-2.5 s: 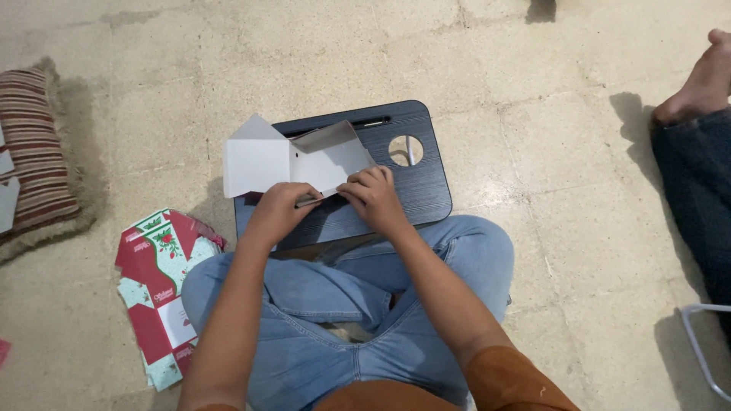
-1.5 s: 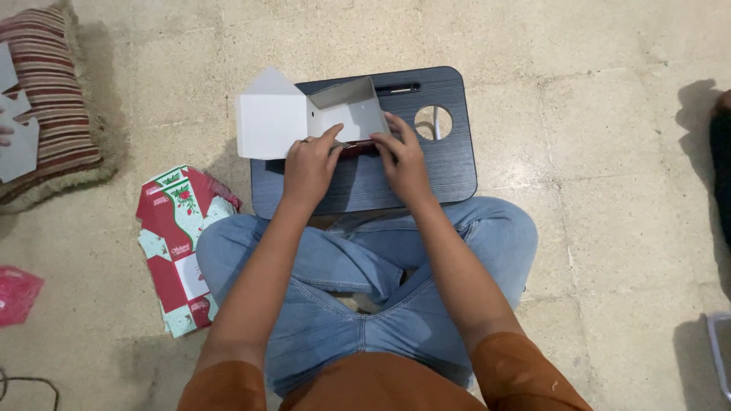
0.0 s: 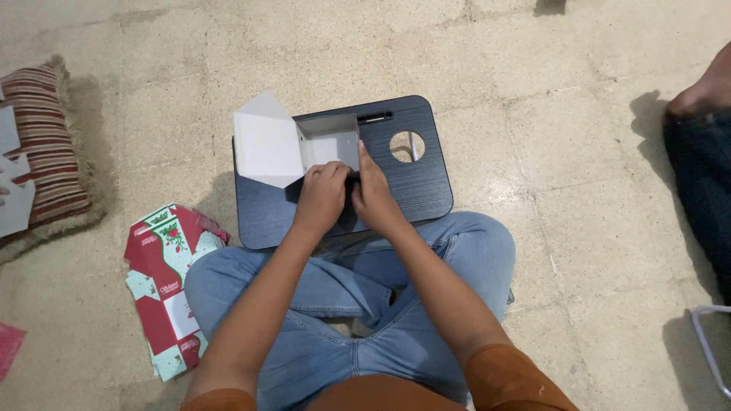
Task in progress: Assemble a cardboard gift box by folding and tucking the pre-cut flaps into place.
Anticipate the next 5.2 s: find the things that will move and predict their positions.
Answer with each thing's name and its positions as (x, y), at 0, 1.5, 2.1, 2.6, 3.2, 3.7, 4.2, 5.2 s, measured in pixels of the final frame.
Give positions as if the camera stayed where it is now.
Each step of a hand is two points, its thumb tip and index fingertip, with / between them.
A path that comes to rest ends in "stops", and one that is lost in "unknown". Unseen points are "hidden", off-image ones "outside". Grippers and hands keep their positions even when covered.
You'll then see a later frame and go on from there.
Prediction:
red and mint floral cardboard gift box: (311, 146) (322, 145) (322, 145) (328, 147) (323, 144) (332, 148) (336, 159) (355, 163)
left hand: (343, 181)/(350, 169) (345, 201)/(335, 199) (348, 199)/(332, 200) (328, 186)/(331, 201) (312, 177)/(281, 147) (311, 184)/(289, 142) (316, 191)/(293, 145) (325, 162)/(315, 139)
right hand: (358, 187)/(361, 143) (350, 166)/(385, 120) (361, 157)/(364, 150) (371, 163)/(370, 159) (369, 165)/(374, 162) (371, 177)/(379, 169) (403, 126)/(394, 124) (376, 141)/(393, 115)

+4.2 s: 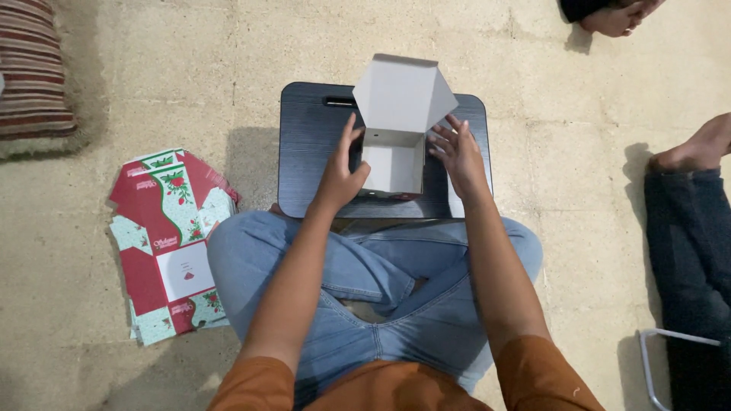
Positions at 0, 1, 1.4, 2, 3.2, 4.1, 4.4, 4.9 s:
red and mint floral cardboard gift box: (395, 139) (406, 148) (403, 127) (393, 132) (383, 139) (382, 139) (379, 137) (380, 129)
left hand: (365, 168)/(353, 114) (381, 141)/(374, 114) (400, 188)/(389, 154) (386, 172)/(383, 159) (364, 149)/(341, 123) (370, 152)/(353, 126) (370, 151)/(350, 123) (387, 164)/(357, 130)
right hand: (465, 121)/(445, 117) (433, 130)/(452, 108) (429, 134)/(478, 107) (407, 155)/(413, 129) (414, 151)/(420, 125) (404, 149)/(394, 137) (395, 158)/(398, 123) (396, 164)/(405, 140)

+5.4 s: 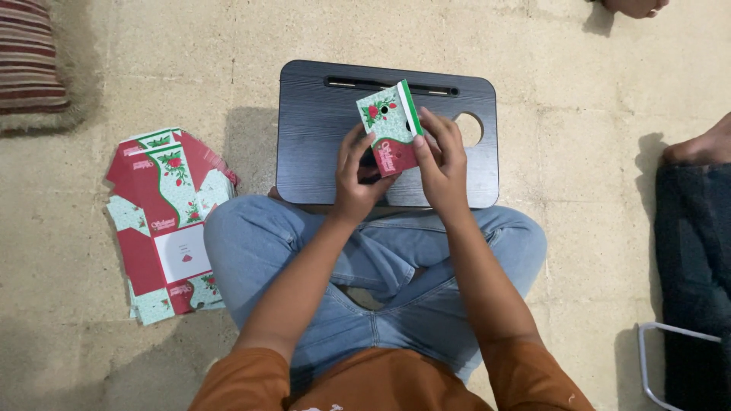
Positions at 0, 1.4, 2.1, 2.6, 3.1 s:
red and mint floral cardboard gift box: (391, 128) (387, 142) (387, 151) (385, 152) (376, 151)
left hand: (402, 174)/(373, 136) (357, 152)/(344, 125) (376, 166)/(348, 111) (381, 167)/(354, 115) (368, 160)/(343, 119)
right hand: (417, 137)/(422, 108) (420, 162)/(418, 130) (408, 151)/(414, 128) (403, 152)/(409, 124) (386, 169)/(396, 128)

